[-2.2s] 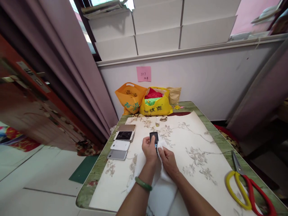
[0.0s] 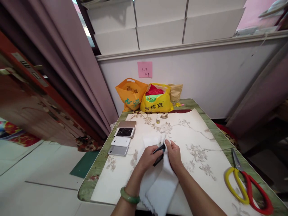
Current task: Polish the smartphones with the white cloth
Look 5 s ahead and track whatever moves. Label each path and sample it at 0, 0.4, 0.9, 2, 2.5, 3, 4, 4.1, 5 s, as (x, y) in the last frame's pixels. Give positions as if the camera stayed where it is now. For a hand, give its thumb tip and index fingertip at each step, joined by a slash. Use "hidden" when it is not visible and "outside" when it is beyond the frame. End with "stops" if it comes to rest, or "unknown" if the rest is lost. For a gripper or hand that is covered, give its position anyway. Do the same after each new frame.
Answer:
small black phone with blue back: (159, 153) (154, 141) (152, 145) (151, 152) (153, 153) (152, 146) hidden hidden (155, 158)
white cloth: (160, 178) (161, 175) (160, 175) (156, 178) (158, 176) (157, 174) (156, 172) (157, 171) (159, 174)
left hand: (164, 152)/(161, 157) (156, 138)/(155, 141) (149, 142)/(153, 139) (143, 142)/(155, 141) (148, 142)/(155, 141) (150, 145)/(154, 140) (147, 142)/(156, 141) (146, 142)/(155, 141) (146, 141)/(158, 140)
right hand: (166, 141)/(166, 147) (164, 142)/(163, 147) (179, 140)/(171, 139) (155, 163)/(154, 147) (158, 149)/(155, 141) unknown

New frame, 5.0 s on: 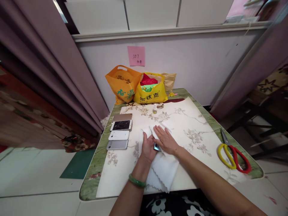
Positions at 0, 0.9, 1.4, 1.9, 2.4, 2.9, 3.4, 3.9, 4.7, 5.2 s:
small black phone with blue back: (157, 146) (158, 142) (158, 140) (156, 132) (158, 125) (158, 125) (157, 132) (157, 127) (157, 125) (157, 132)
white cloth: (163, 160) (162, 163) (165, 160) (165, 153) (164, 145) (162, 146) (163, 147) (161, 150) stops
left hand: (146, 131)/(159, 129) (146, 132)/(156, 132) (155, 135)/(156, 132) (156, 128)/(155, 124) (152, 125)/(158, 123) (151, 124)/(158, 123) (151, 124)/(158, 122) (149, 124)/(157, 123) (148, 124)/(156, 124) (150, 123)/(158, 121)
right hand: (155, 140)/(154, 128) (155, 160)/(151, 142) (178, 136)/(174, 132) unknown

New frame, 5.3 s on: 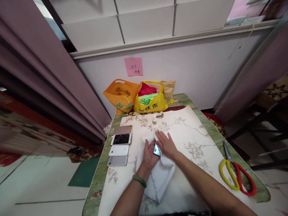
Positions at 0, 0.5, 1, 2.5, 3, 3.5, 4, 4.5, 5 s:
white cloth: (161, 169) (162, 170) (159, 171) (160, 169) (160, 172) (160, 169) (164, 166) (168, 165) (161, 169)
left hand: (150, 139)/(158, 136) (149, 140)/(159, 137) (147, 141)/(157, 139) (150, 139)/(158, 137) (153, 142)/(156, 139) (150, 141)/(155, 138) (154, 143)/(158, 137) (156, 143)/(156, 138) (150, 140)/(157, 139)
right hand: (157, 142)/(156, 133) (160, 146)/(160, 135) (157, 165)/(152, 151) (159, 136)/(158, 135) (162, 139)/(160, 136) (155, 145)/(151, 138) (179, 136)/(176, 135) (188, 139)/(184, 138) (166, 155)/(163, 144)

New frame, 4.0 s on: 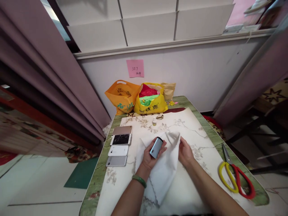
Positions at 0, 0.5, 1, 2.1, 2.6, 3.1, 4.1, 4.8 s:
small black phone with blue back: (156, 148) (157, 150) (157, 149) (154, 142) (156, 154) (156, 144) (156, 147) (157, 148)
white cloth: (163, 167) (167, 166) (161, 170) (159, 170) (159, 170) (158, 171) (163, 168) (161, 171)
left hand: (154, 143)/(158, 138) (156, 144)/(156, 139) (150, 141)/(157, 139) (147, 141)/(155, 139) (147, 141)/(156, 138) (148, 141)/(158, 141) (153, 142)/(154, 137) (156, 142)/(157, 139)
right hand: (179, 137)/(175, 136) (188, 140)/(183, 139) (166, 156)/(163, 144) (160, 158)/(154, 148) (156, 148)/(154, 137) (158, 166)/(154, 152) (178, 145)/(175, 143) (159, 146)/(161, 149)

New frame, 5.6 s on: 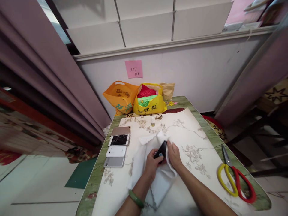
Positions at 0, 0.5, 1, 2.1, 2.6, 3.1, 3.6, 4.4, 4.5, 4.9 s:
small black phone with blue back: (161, 151) (161, 154) (154, 151) (151, 146) (153, 154) (152, 157) (153, 153) (159, 156) (160, 156) (163, 144)
white cloth: (160, 174) (160, 174) (163, 168) (154, 172) (156, 173) (156, 173) (159, 172) (156, 176) (157, 176) (159, 174)
left hand: (165, 158)/(161, 153) (161, 150)/(161, 149) (153, 147)/(155, 144) (142, 145)/(152, 144) (143, 145)/(153, 143) (144, 144)/(153, 143) (151, 147)/(154, 145) (162, 151)/(161, 152) (163, 149)/(162, 153) (161, 138)/(161, 145)
right hand: (169, 142)/(168, 148) (171, 141)/(168, 149) (177, 142)/(173, 139) (155, 174)/(150, 158) (154, 158)/(152, 144) (154, 164)/(150, 151) (166, 143)/(165, 143) (164, 145)/(164, 149) stops

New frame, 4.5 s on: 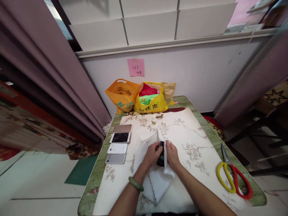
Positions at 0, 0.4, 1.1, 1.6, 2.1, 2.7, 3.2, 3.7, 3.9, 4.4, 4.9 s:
small black phone with blue back: (161, 154) (164, 142) (162, 139) (160, 154) (168, 146) (166, 134) (157, 149) (162, 151) (166, 149) (168, 141) (160, 134)
left hand: (164, 147)/(163, 151) (162, 136)/(162, 142) (158, 136)/(159, 141) (164, 155)/(158, 160) (166, 143)/(167, 152) (165, 136)/(166, 141) (154, 142)/(155, 146) (165, 147)/(161, 152) (167, 145)/(164, 151) (166, 142)/(167, 146) (159, 133)/(159, 136)
right hand: (167, 142)/(165, 147) (167, 142)/(163, 146) (172, 142)/(168, 146) (168, 143)/(168, 148) (173, 141)/(168, 145) (170, 142)/(167, 146) (166, 144)/(166, 149) (171, 142)/(169, 148) (174, 141)/(170, 146) (171, 141)/(167, 145) (167, 143)/(165, 148)

